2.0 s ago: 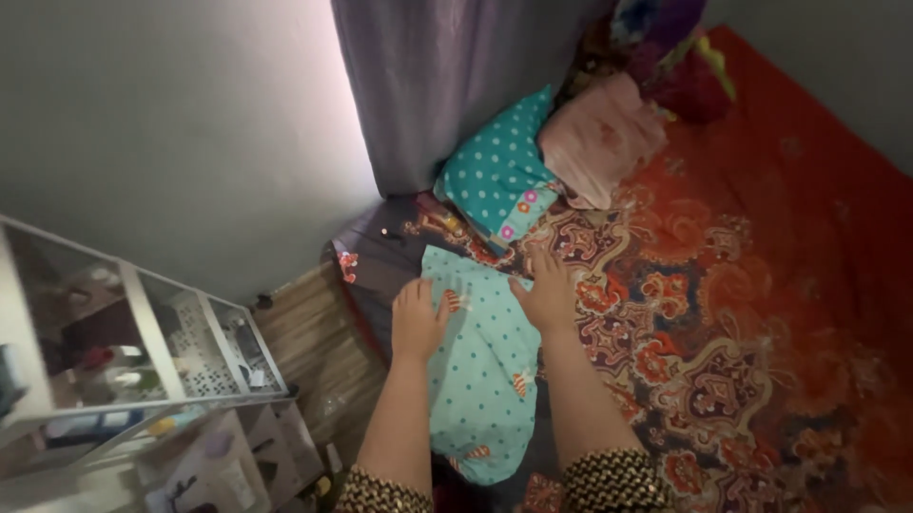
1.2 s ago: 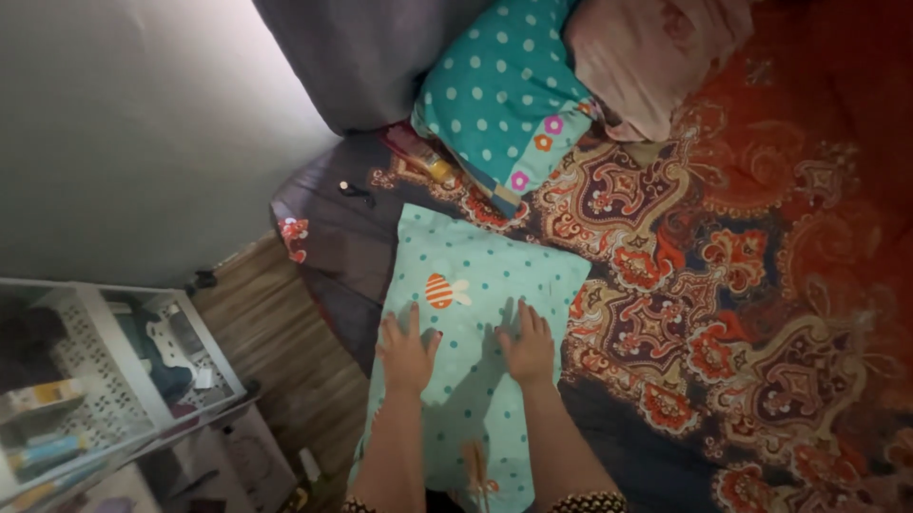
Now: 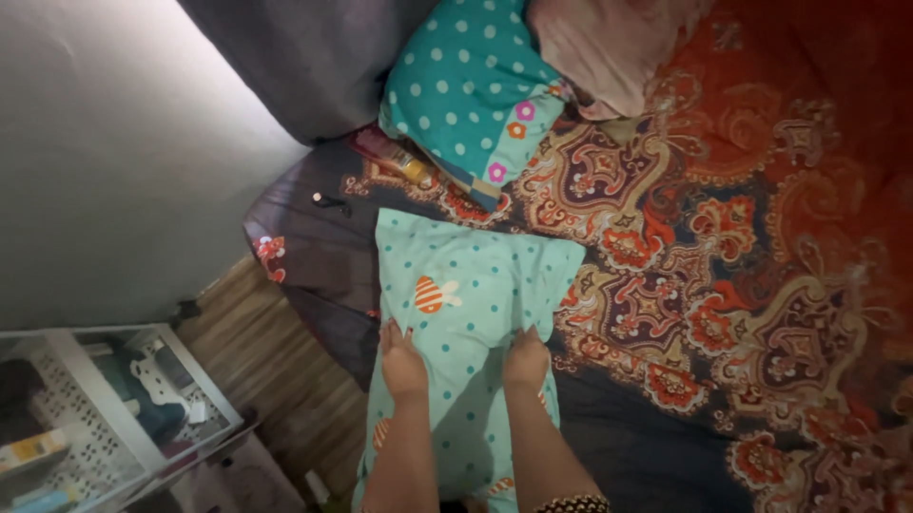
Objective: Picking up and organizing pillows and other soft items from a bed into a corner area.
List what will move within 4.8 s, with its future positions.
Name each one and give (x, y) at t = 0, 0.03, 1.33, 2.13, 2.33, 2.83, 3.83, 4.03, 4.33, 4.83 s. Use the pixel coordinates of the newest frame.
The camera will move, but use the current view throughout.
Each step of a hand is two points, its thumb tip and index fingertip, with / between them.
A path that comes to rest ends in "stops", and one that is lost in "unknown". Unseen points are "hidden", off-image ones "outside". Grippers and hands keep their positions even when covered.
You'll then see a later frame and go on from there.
mint dotted pillow with bee print: (464, 356) (464, 357) (690, 368) outside outside outside outside outside outside outside
left hand: (407, 330)/(392, 317) (407, 331)/(391, 318) (670, 293)/(600, 201) unknown
right hand: (522, 329)/(525, 332) (522, 330)/(524, 332) outside unknown

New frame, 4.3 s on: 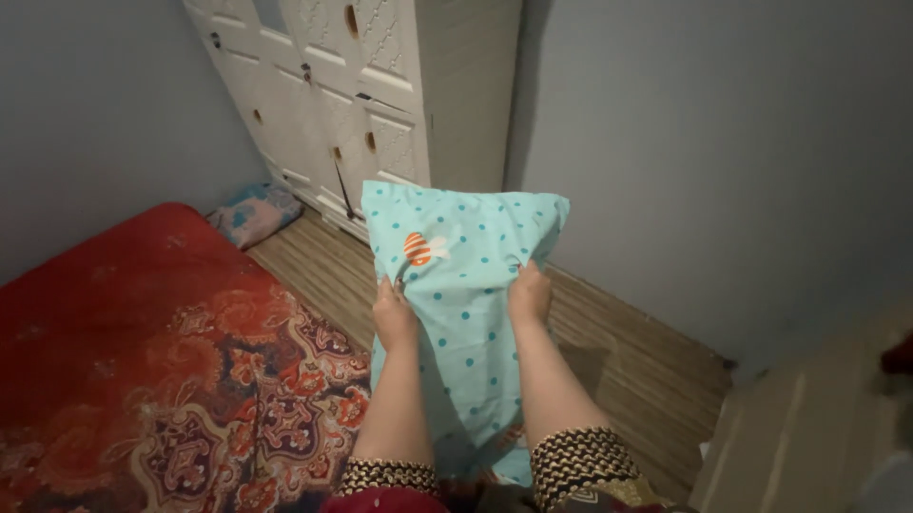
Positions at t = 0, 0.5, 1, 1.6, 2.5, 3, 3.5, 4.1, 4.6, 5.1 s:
mint dotted pillow with bee print: (462, 328) (484, 275) (473, 249) (458, 232) (431, 196) (389, 180) (363, 173) (357, 168) (363, 175) (379, 173)
left hand: (397, 281)/(387, 274) (420, 245)/(411, 241) (411, 227)/(397, 227) (395, 212)/(383, 214) (375, 186)/(364, 189) (334, 172)/(323, 175) (307, 166)/(299, 172) (304, 163)/(296, 169) (308, 167)/(302, 173) (329, 169)/(320, 173)
right hand: (520, 264)/(520, 267) (523, 208)/(520, 211) (500, 184)/(498, 189) (475, 170)/(475, 176) (431, 143)/(430, 149) (392, 133)/(389, 136) (365, 130)/(369, 139) (360, 127)/(360, 131) (369, 133)/(371, 140) (386, 132)/(387, 137)

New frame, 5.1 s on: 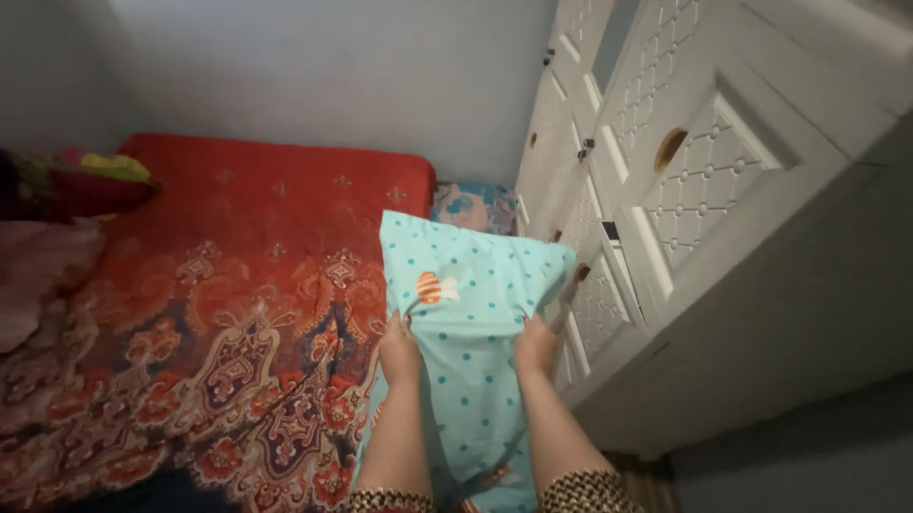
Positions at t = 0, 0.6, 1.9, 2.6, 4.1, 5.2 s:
mint dotted pillow with bee print: (462, 362) (477, 400) outside outside outside outside
left hand: (405, 318)/(399, 311) (419, 357)/(413, 346) (601, 497)/(596, 474) outside outside (660, 470)/(655, 422)
right hand: (526, 315)/(526, 317) (550, 372)/(550, 372) outside outside outside (699, 489)/(746, 472)

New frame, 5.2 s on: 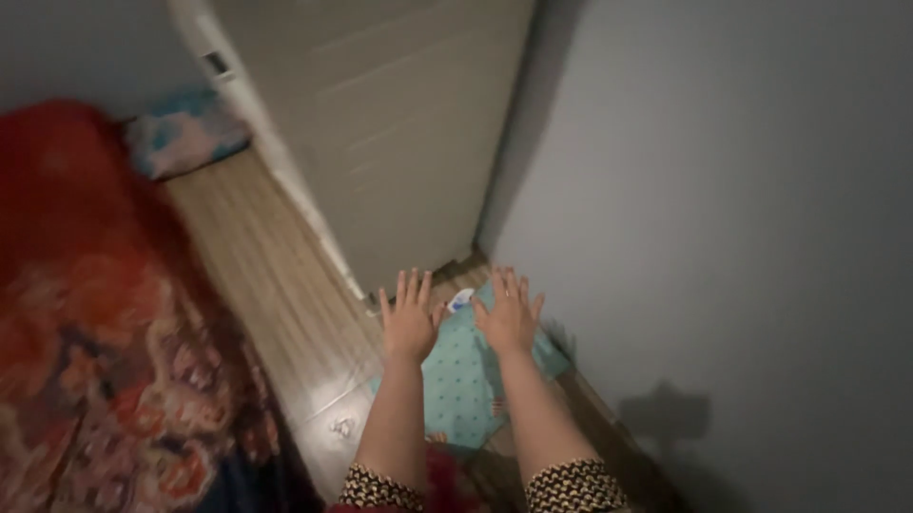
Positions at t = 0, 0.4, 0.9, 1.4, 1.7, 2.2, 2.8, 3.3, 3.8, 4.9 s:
left hand: (443, 304)/(427, 271) (338, 324)/(309, 294) (147, 431)/(85, 416) outside outside outside outside unknown
right hand: (474, 299)/(499, 267) (370, 311)/(386, 268) (193, 394)/(193, 335) outside outside outside outside outside outside outside

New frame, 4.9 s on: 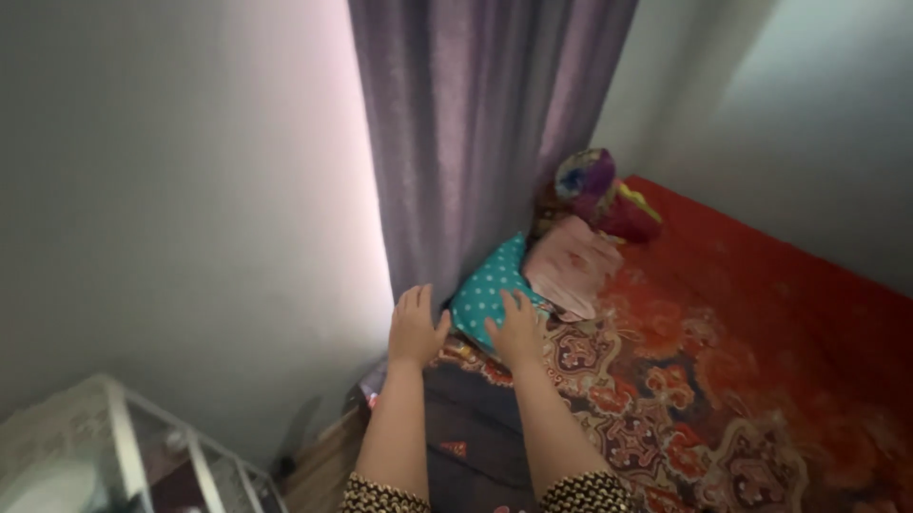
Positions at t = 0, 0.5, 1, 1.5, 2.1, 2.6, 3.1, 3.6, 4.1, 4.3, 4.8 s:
teal polka-dot pillow with flower trim: (494, 292) (494, 292) (494, 292) (494, 292) (494, 292) (494, 292) (494, 292) (494, 292) (494, 292) (502, 276) (502, 275)
left hand: (446, 311)/(427, 285) (474, 269)/(464, 243) (470, 250)/(465, 226) (466, 239)/(463, 218) (477, 246)/(475, 230) (495, 263)/(492, 249) (491, 279)/(489, 266) (488, 301)/(485, 282) (487, 307)/(485, 284) (483, 303)/(483, 287) (477, 298)/(478, 296)
right hand: (487, 320)/(504, 289) (512, 279)/(533, 248) (508, 262)/(534, 238) (503, 253)/(526, 230) (504, 256)/(525, 238) (508, 269)/(528, 252) (507, 293)/(525, 279) (501, 322)/(521, 313) (499, 335)/(517, 323) (508, 336)/(514, 329) (515, 335)/(513, 339)

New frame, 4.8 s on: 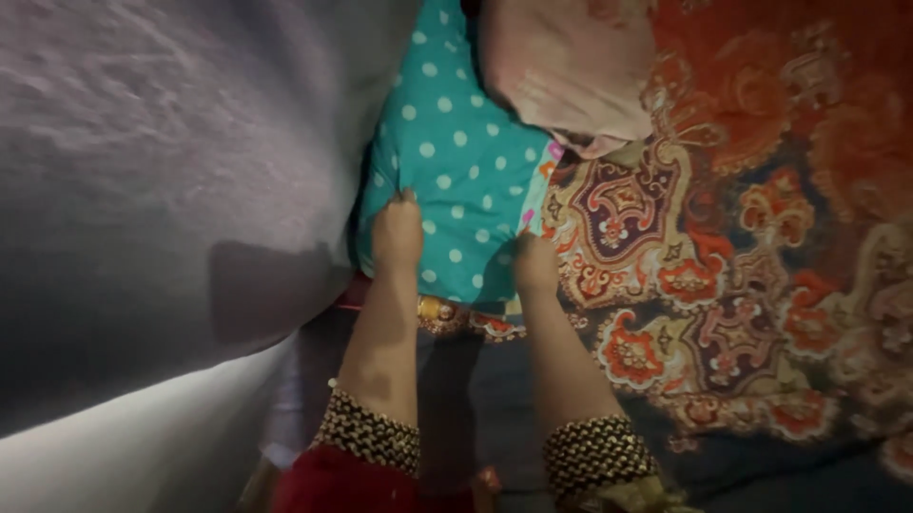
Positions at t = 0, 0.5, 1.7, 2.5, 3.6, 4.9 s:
teal polka-dot pillow with flower trim: (454, 168) (469, 264) (460, 265) (553, 227) outside outside
left hand: (406, 206)/(407, 197) (399, 325)/(400, 306) (410, 246)/(409, 209) (463, 237)/(457, 158) unknown
right hand: (521, 238)/(520, 246) (525, 340)/(529, 332) (522, 275)/(523, 253) (681, 263)/(747, 186) unknown

